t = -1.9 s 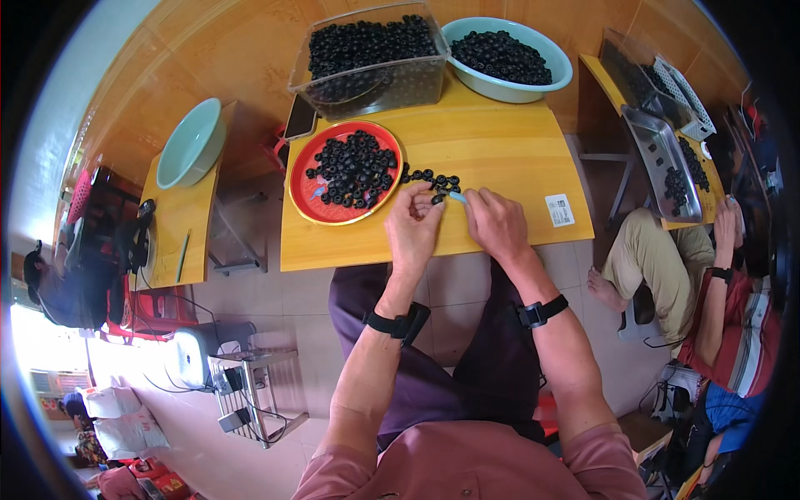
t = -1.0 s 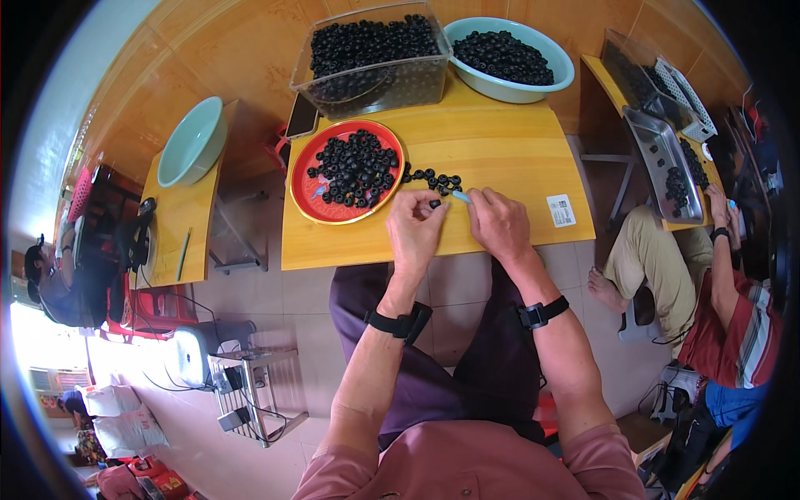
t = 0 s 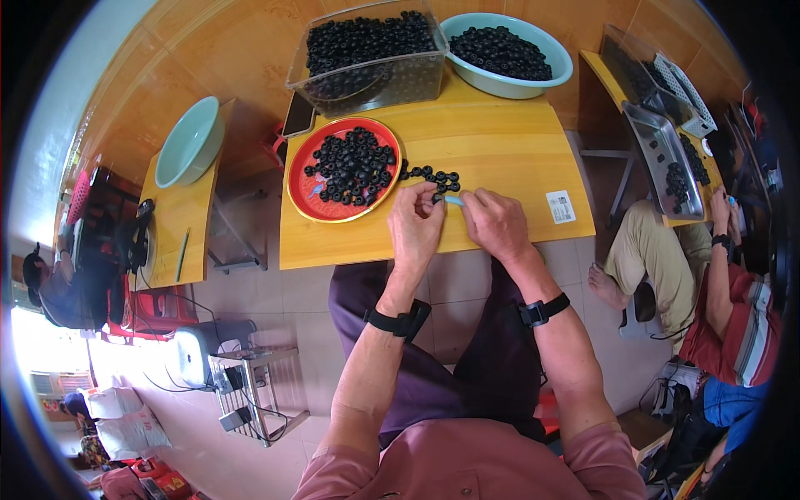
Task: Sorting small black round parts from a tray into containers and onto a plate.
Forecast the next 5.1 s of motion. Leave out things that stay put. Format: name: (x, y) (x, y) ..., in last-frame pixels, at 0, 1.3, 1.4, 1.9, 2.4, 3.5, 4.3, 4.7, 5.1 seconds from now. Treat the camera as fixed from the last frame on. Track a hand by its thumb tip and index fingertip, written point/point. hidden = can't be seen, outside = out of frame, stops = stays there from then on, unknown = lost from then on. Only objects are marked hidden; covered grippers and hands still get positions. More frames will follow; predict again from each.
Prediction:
small blue-handled tool: (454, 200) (462, 180) (460, 179) (460, 171) (458, 176) (474, 187) (473, 184) (460, 200) (458, 202)
left hand: (440, 202)/(431, 186) (377, 168)/(370, 147) (399, 173)/(399, 149) (438, 182)/(421, 157) (435, 196)/(422, 171) (434, 197)/(433, 186) (438, 202)/(436, 192) (446, 203)/(438, 185) (445, 205)/(438, 186)
right hand: (467, 202)/(468, 200) (473, 187)/(476, 189) (473, 186)/(475, 188) (467, 181)/(472, 180) (464, 185)/(469, 183) (479, 192)/(484, 191) (478, 191)/(483, 191) (471, 206)/(474, 202) (470, 207)/(472, 202)

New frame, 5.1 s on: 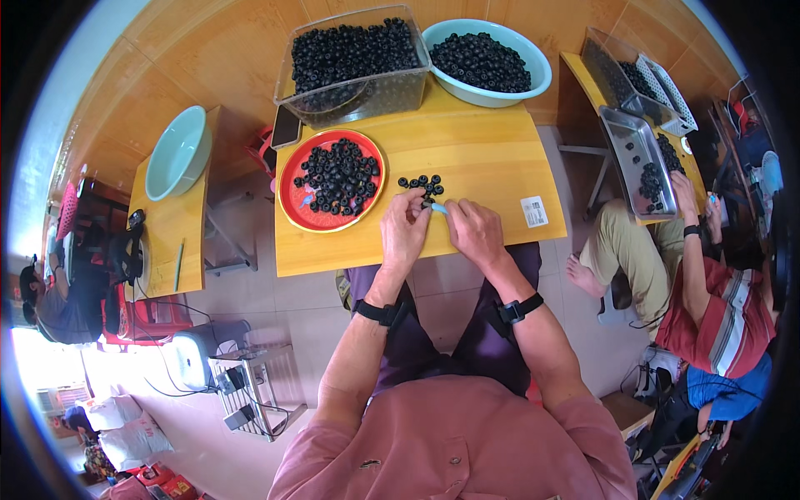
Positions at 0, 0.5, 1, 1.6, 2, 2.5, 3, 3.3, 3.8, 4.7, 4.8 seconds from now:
small black round part: hidden hidden hidden hidden hidden (408, 194) (417, 201) (421, 203) (423, 205) hidden hidden
left hand: (427, 210)/(420, 192) (427, 209)/(417, 192) (427, 207)/(415, 192) (368, 183)/(361, 168) (396, 186)/(404, 175) (412, 199)/(410, 188) (421, 206)/(416, 195) (424, 208)/(418, 194) (426, 210)/(420, 194) (375, 191)/(372, 181) (365, 180)/(361, 164)

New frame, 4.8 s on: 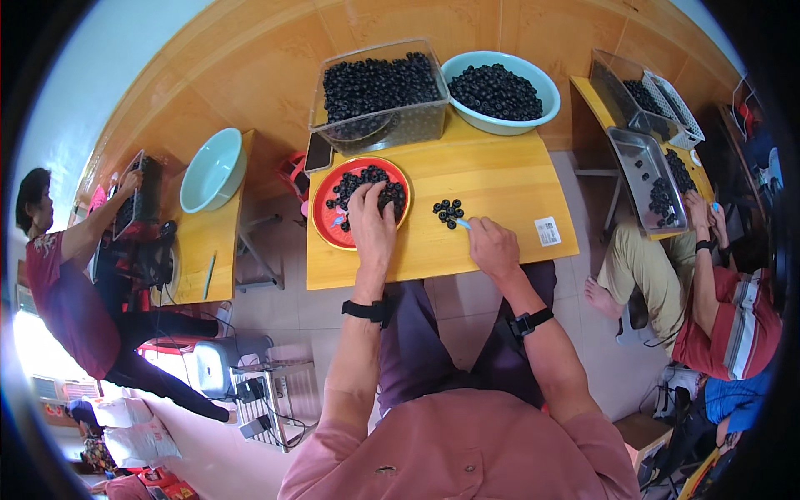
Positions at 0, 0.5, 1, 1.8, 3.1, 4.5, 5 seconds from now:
small black round part: hidden hidden (430, 215) (446, 225) hidden hidden hidden
left hand: (391, 204)/(388, 189) (434, 213)/(436, 203) (434, 220)/(430, 211) (449, 231)/(443, 217) (417, 212)/(416, 202) (448, 230)/(441, 215) (449, 231)/(440, 216)

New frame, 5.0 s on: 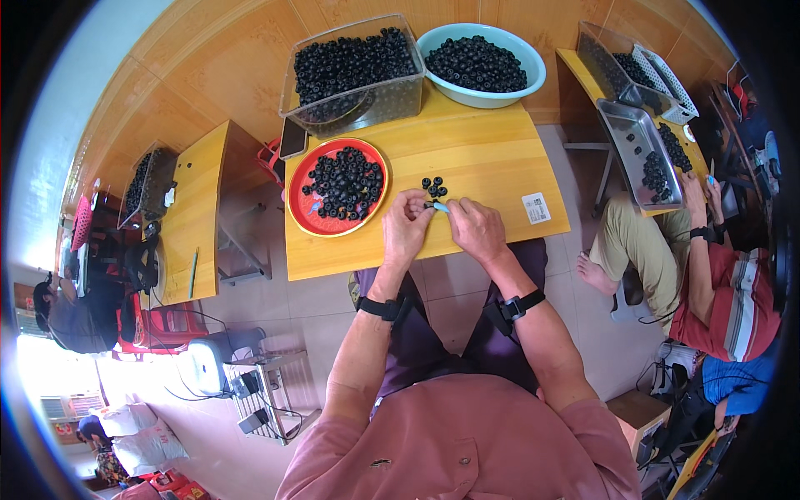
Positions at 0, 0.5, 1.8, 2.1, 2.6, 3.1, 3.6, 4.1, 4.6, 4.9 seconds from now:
small blue-handled tool: (441, 206) (446, 202) (448, 202) (448, 204) (443, 208) (448, 201) (454, 192) stops
left hand: (433, 210)/(423, 196) (429, 207)/(420, 197) (428, 205)/(421, 198) (430, 208)/(422, 199) (434, 210)/(424, 198) (433, 209)/(424, 200) (431, 207)/(426, 198) (358, 177)/(355, 168) (438, 204)/(423, 197) (429, 202)/(425, 188)
right hand: (452, 210)/(456, 211) (457, 207)/(458, 205) (457, 207)/(460, 207) (457, 209)/(460, 208) (453, 211)/(456, 209) (457, 206)/(458, 205) (460, 200)/(462, 197) (471, 190)/(474, 193) (467, 191)/(471, 193) (464, 193)/(469, 195)

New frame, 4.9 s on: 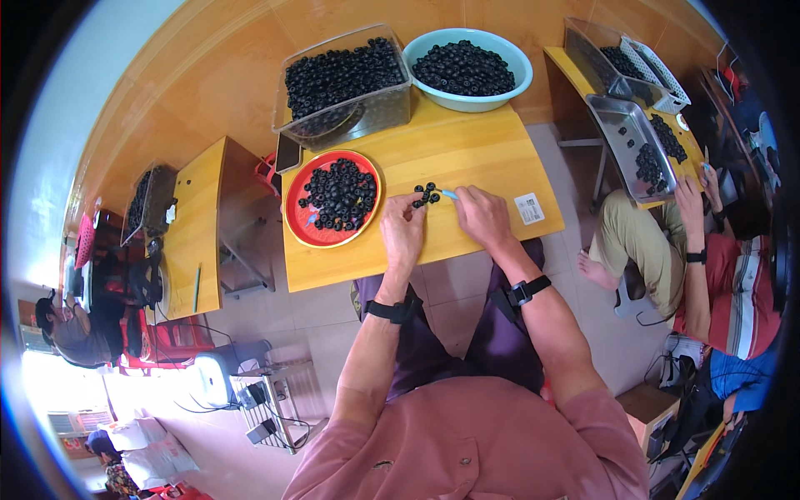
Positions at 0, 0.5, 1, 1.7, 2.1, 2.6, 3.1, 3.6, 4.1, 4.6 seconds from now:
small blue-handled tool: (450, 194) (448, 199) (452, 196) (443, 207) (445, 200) (449, 197) (447, 196) (448, 197) (446, 201) (442, 209)
small black round part: hidden hidden hidden hidden hidden (419, 190) (416, 195) (413, 201) (427, 207) (429, 208)
left hand: (423, 208)/(418, 196) (426, 207)/(424, 194) (431, 209)/(423, 192) (432, 210)/(423, 194) (431, 208)/(421, 196) (365, 194)/(360, 184) (417, 193)/(418, 184) (420, 204)/(414, 194) (432, 210)/(424, 199) (433, 213)/(425, 198)

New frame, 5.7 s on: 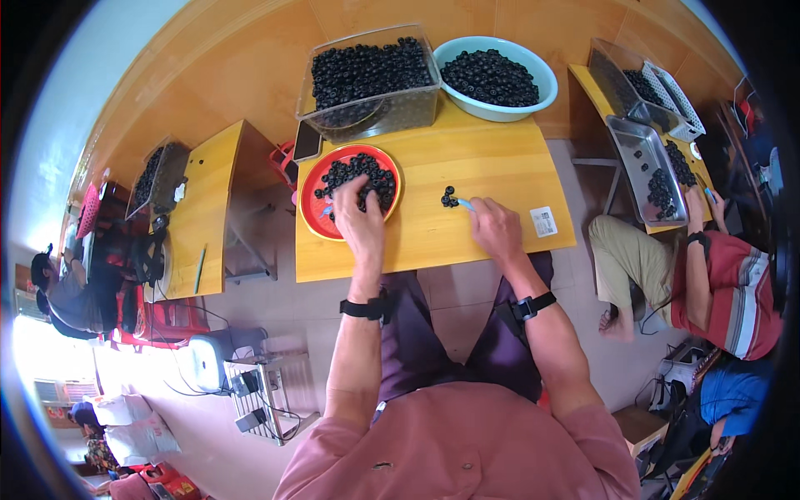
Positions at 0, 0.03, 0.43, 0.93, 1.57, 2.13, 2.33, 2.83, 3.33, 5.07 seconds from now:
left hand: (375, 192)/(369, 179) (365, 189)/(359, 172) (444, 203)/(443, 195) (441, 209)/(438, 197) (447, 213)/(439, 198) (448, 215)/(439, 198) (445, 213)/(432, 195) (384, 194)/(381, 180) (452, 186)/(446, 179) (447, 209)/(436, 194)

